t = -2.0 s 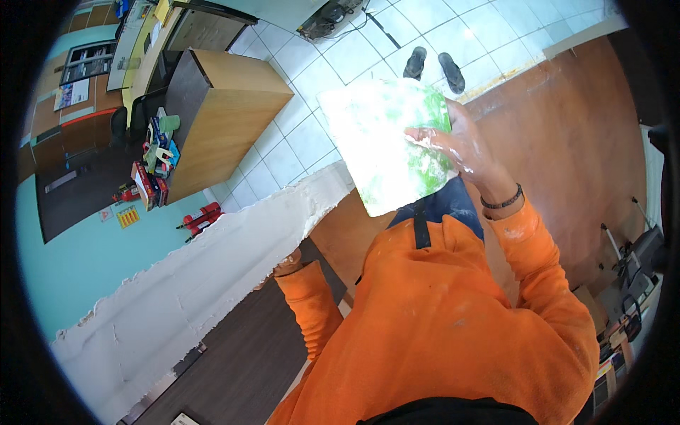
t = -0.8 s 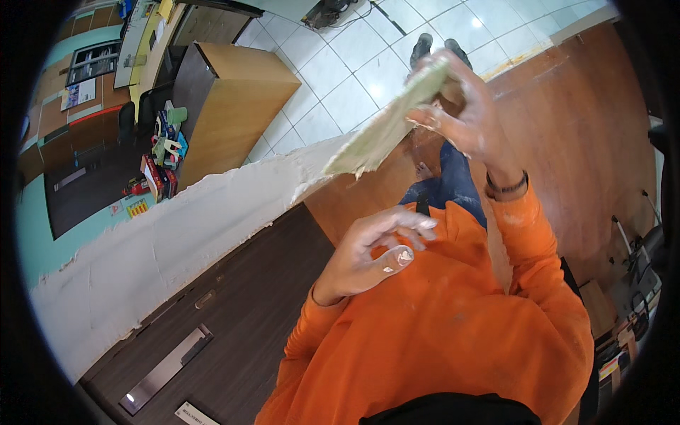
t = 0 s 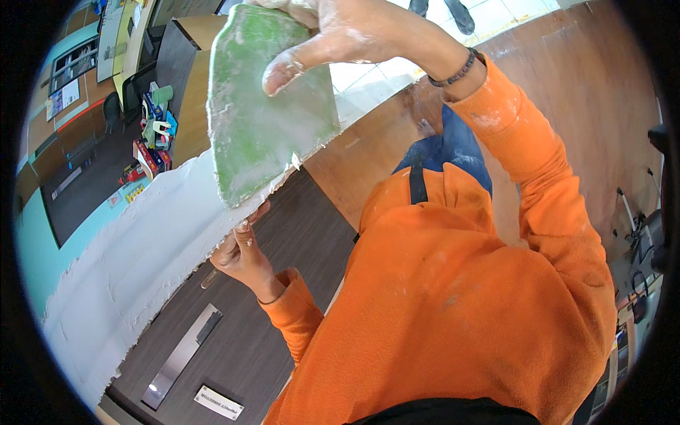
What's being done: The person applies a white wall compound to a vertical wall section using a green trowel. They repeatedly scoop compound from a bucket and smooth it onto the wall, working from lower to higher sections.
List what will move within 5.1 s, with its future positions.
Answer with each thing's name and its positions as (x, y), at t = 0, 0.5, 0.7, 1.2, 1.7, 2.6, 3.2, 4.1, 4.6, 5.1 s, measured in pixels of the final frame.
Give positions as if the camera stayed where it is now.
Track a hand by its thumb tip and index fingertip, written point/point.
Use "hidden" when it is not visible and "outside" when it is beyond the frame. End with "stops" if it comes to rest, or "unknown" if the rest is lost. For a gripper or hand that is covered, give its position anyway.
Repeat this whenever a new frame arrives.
green plastic trowel: (268, 104) (264, 88) (283, 63) (276, 109) (269, 103) (259, 124) (284, 86) (286, 88) (285, 72) (332, 44)
left hand: (237, 221)/(251, 210) (233, 230)/(246, 215) (231, 229)/(245, 213) (233, 225)/(244, 212) (230, 231)/(241, 214) (228, 237)/(241, 228) (229, 229)/(238, 217) (229, 229)/(238, 215) (231, 227)/(242, 218) (232, 231)/(243, 222)
right hand: (274, 91)/(232, 38) (264, 78)/(244, 26) (283, 66)/(258, 6) (293, 104)/(244, 35) (273, 95)/(269, 38) (254, 113)/(232, 81) (282, 82)/(266, 42) (285, 88)/(262, 40) (278, 73)/(266, 33) (356, 34)/(347, 2)

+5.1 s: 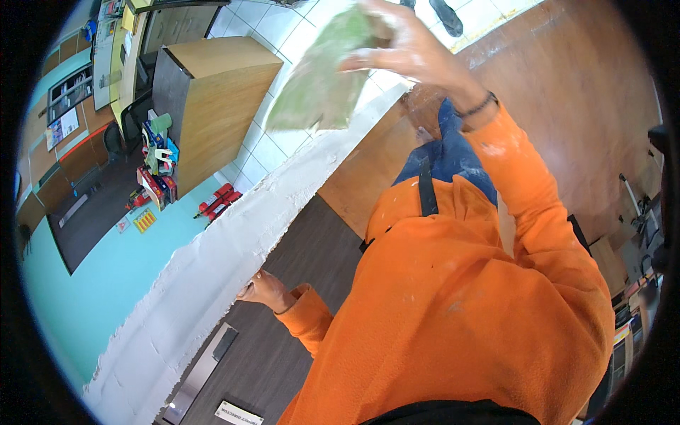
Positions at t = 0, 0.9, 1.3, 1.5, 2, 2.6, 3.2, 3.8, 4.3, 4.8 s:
green plastic trowel: (321, 76) (431, 82) (417, 79) (385, 118) (343, 148) (346, 120) (285, 232) (342, 157) (283, 208) (339, 159)
left hand: (241, 262)/(252, 252) (245, 255)/(256, 237) (243, 253)/(255, 234) (242, 256)/(255, 240) (249, 259)/(262, 262) (251, 261)/(263, 256) (239, 255)/(262, 261) (247, 257)/(253, 246) (249, 252)/(259, 239) (246, 258)/(258, 249)
right hand: (345, 64)/(332, 30) (457, 143)/(455, 114) (434, 88)/(434, 53) (386, 121)/(383, 114) (338, 154)/(345, 150) (370, 141)/(346, 112) (323, 259)/(285, 229) (352, 168)/(352, 149) (330, 242)/(291, 203) (396, 205)/(321, 156)

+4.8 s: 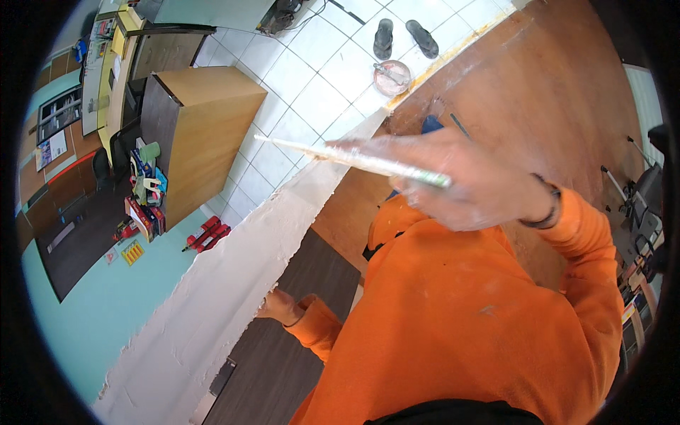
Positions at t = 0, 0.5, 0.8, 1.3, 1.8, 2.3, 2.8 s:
green plastic trowel: (356, 160) (313, 224) (357, 184) (307, 216) (352, 185) (358, 210) (336, 187)
right hand: (407, 200)/(341, 157) (350, 246)/(313, 224) (394, 197)/(346, 174) (352, 237)/(300, 190) (400, 217)/(348, 175) (385, 232)/(353, 211) (375, 218)/(344, 189)

